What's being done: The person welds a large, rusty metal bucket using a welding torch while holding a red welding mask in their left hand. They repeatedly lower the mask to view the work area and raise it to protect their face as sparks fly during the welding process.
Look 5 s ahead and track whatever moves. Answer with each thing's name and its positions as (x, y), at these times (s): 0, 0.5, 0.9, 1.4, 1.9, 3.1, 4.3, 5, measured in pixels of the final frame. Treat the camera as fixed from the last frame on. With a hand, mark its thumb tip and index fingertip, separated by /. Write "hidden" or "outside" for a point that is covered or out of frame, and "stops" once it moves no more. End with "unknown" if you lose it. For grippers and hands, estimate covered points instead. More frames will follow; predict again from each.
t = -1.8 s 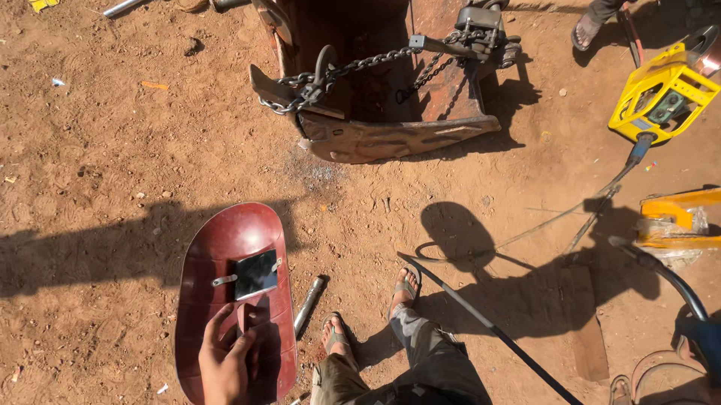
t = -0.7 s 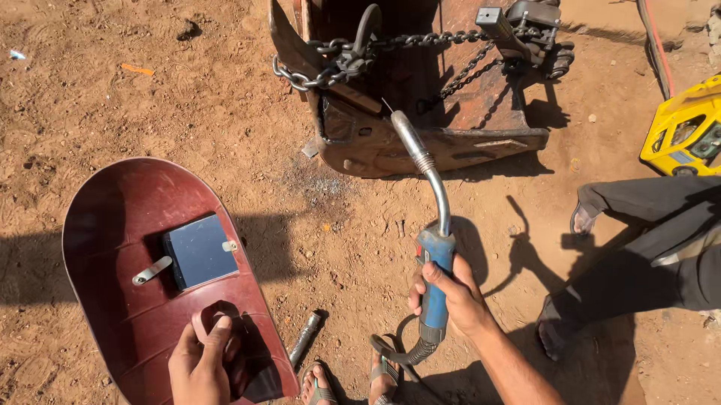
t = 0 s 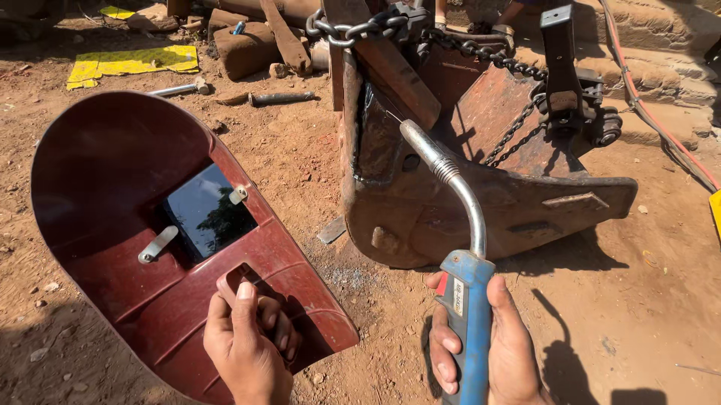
red welding mask: (186, 247) (204, 268) (202, 254) (165, 229) (205, 167) (176, 269) (360, 204) (176, 269)
blue-handled welding torch: (467, 287) (446, 282) (416, 269) (405, 255) (400, 249) (403, 240) hidden (406, 229)
left hand: (244, 285)/(253, 301) (238, 284)/(248, 297) (236, 280)/(253, 293) (232, 275)/(248, 284) (251, 218)/(257, 231) (193, 270)/(210, 282) (353, 259)/(353, 270) (195, 267)/(207, 283)
right hand: (504, 274)/(430, 280) (477, 274)/(415, 280) (443, 260)/(390, 266) (426, 249)/(382, 252) (424, 243)/(377, 249) (426, 226)/(382, 238) (406, 231)/(376, 230) (432, 221)/(383, 225)

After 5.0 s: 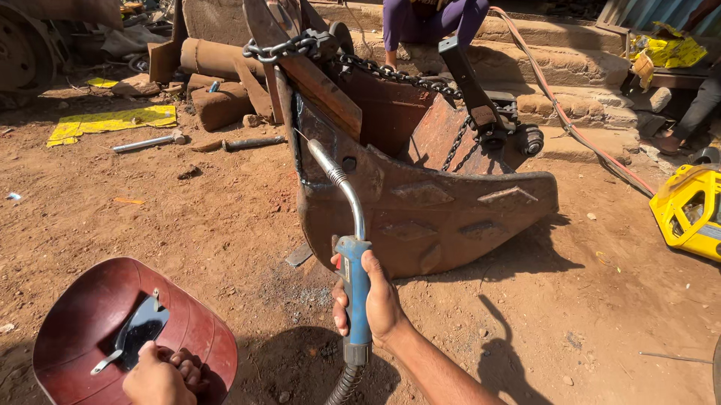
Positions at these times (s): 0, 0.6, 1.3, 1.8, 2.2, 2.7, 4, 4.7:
red welding mask: (133, 343) (140, 341) (150, 339) (164, 258) (224, 230) (272, 231) (190, 250) (297, 229)
blue-handled welding torch: (354, 264) (364, 278) (362, 270) (358, 273) (357, 272) (361, 342) (353, 268) hidden
right hand: (372, 252)/(335, 266) (378, 260)/(343, 274) (379, 255)/(344, 270) (374, 257)/(340, 276) (373, 256)/(339, 276) (359, 264)/(338, 268) (365, 251)/(337, 274) (359, 266)/(336, 272)

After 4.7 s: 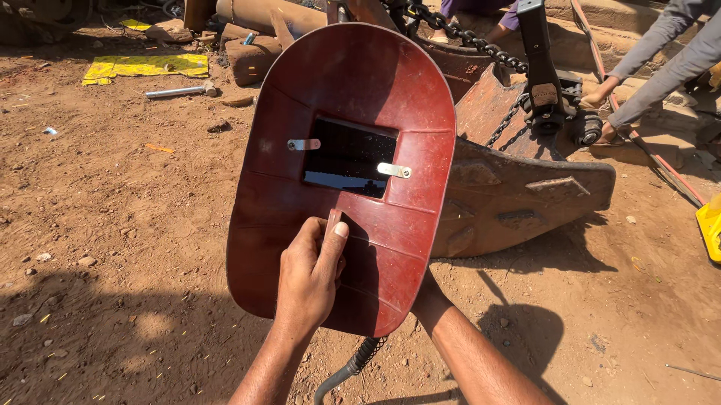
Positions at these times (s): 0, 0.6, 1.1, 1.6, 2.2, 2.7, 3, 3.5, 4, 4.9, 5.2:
red welding mask: (341, 180) (342, 176) (260, 171) (230, 182) (303, 173) (345, 180) (340, 180) (262, 173) (218, 188) (338, 172) (324, 171)
blue-handled welding torch: hidden hidden (392, 230) (385, 228) (388, 272) (387, 258) (386, 249) (384, 234) (385, 233) (389, 290) (391, 306)
left hand: (340, 224)/(342, 246) (342, 221)/(345, 245) (278, 209)/(285, 236) (246, 211)/(256, 239) (308, 220)/(312, 242) (342, 227)/(343, 247) (338, 226)/(340, 247) (280, 212)/(287, 238) (238, 215)/(252, 238) (334, 223)/(334, 242) (324, 222)/(327, 243)
right hand: (393, 229)/(368, 231) (396, 229)/(368, 233) (416, 215)/(372, 224) (404, 210)/(366, 228) (397, 223)/(368, 229) (395, 230)/(364, 240) (395, 230)/(363, 242) (404, 219)/(366, 231) (406, 214)/(367, 232) (399, 230)/(371, 231) (402, 228)/(377, 230)

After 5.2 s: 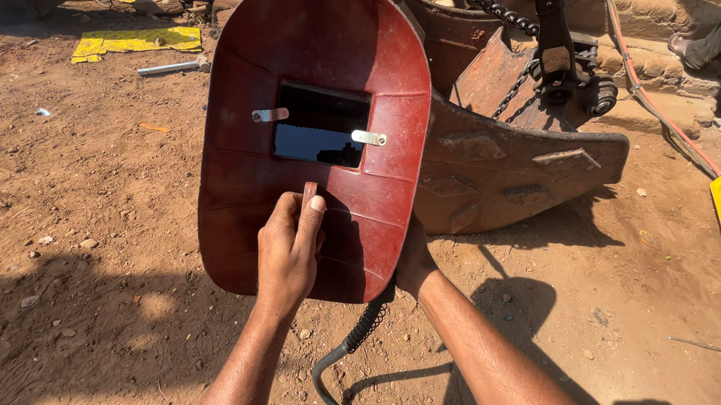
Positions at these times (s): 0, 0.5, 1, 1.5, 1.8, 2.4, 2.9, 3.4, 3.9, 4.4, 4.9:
red welding mask: (314, 144) (177, 198) (193, 197) (198, 183) (224, 148) (326, 145) (319, 146) (205, 192) (208, 179) (206, 185) (208, 187)
blue-handled welding torch: (390, 281) (385, 206) (386, 200) (385, 200) (385, 199) (396, 272) (397, 268) (388, 204) (387, 206) (393, 189) (392, 192)
left hand: (316, 198)/(321, 220) (201, 205)/(213, 224) (211, 214)/(222, 233) (219, 203)/(232, 224) (245, 185)/(256, 210) (324, 190)/(326, 214) (316, 189)/(321, 213) (220, 201)/(235, 220) stops
right hand: (400, 203)/(375, 205) (406, 185)/(364, 205) (406, 180)/(367, 203) (407, 179)/(369, 203) (405, 179)/(370, 206) (399, 199)/(376, 199) (404, 192)/(378, 193) (408, 183)/(369, 205) (406, 186)/(369, 211) (417, 171)/(374, 190) (418, 172)/(373, 191)

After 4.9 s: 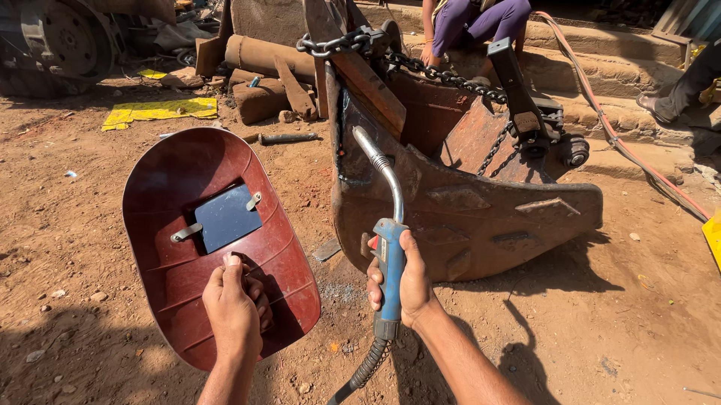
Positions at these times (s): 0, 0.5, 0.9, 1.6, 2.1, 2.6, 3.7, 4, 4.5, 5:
red welding mask: (221, 245) (230, 243) (226, 237) (161, 64) (198, 30) (321, 57) (321, 62) (321, 62) (321, 62) (310, 55)
blue-handled welding torch: (390, 247) (398, 235) (405, 235) (456, 133) (458, 127) (461, 130) (461, 133) (462, 132) (460, 133) (453, 132)
left hand: (232, 256)/(246, 274) (239, 252)/(252, 274) (236, 250)/(251, 268) (189, 110)/(211, 147) (221, 93)/(235, 132) (318, 107)/(318, 142) (319, 110)/(324, 147) (318, 111)/(325, 147) (317, 112)/(324, 147) (306, 105)/(313, 141)
right hand: (413, 229)/(372, 247) (419, 218)/(378, 236) (429, 218)/(384, 235) (467, 98)/(430, 148) (466, 89)/(439, 142) (458, 90)/(439, 143) (455, 92)/(443, 144) (457, 92)/(441, 146) (454, 90)/(436, 141) (453, 91)/(433, 144)

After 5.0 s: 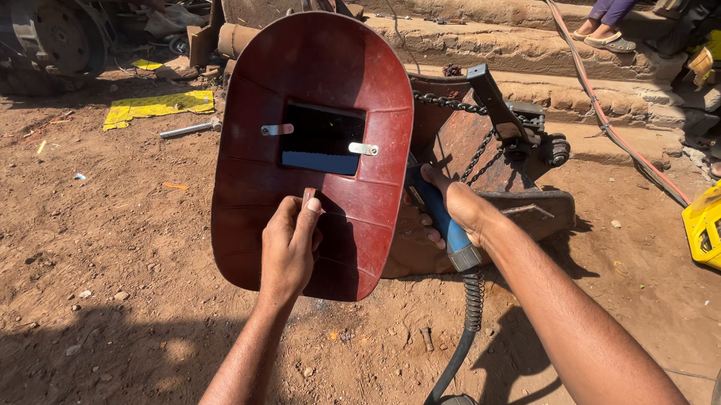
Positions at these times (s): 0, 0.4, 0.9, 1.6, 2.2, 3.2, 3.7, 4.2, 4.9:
red welding mask: (313, 158) (185, 152) (235, 143) (319, 158) (310, 155) (237, 142) (299, 150) (291, 151) (177, 186)
left hand: (312, 198)/(318, 219) (207, 179)/(222, 208) (251, 182)/(262, 209) (318, 198)/(318, 222) (309, 197)/(314, 219) (251, 176)/(263, 204) (303, 188)/(302, 212) (295, 185)/(299, 210) (184, 192)/(198, 216)
right hand: (425, 165)/(412, 201) (432, 164)/(409, 199) (420, 163)/(405, 190) (417, 164)/(400, 200) (420, 165)/(402, 204) (420, 162)/(406, 187) (418, 165)/(405, 193) (418, 162)/(410, 182) (424, 163)/(402, 200)

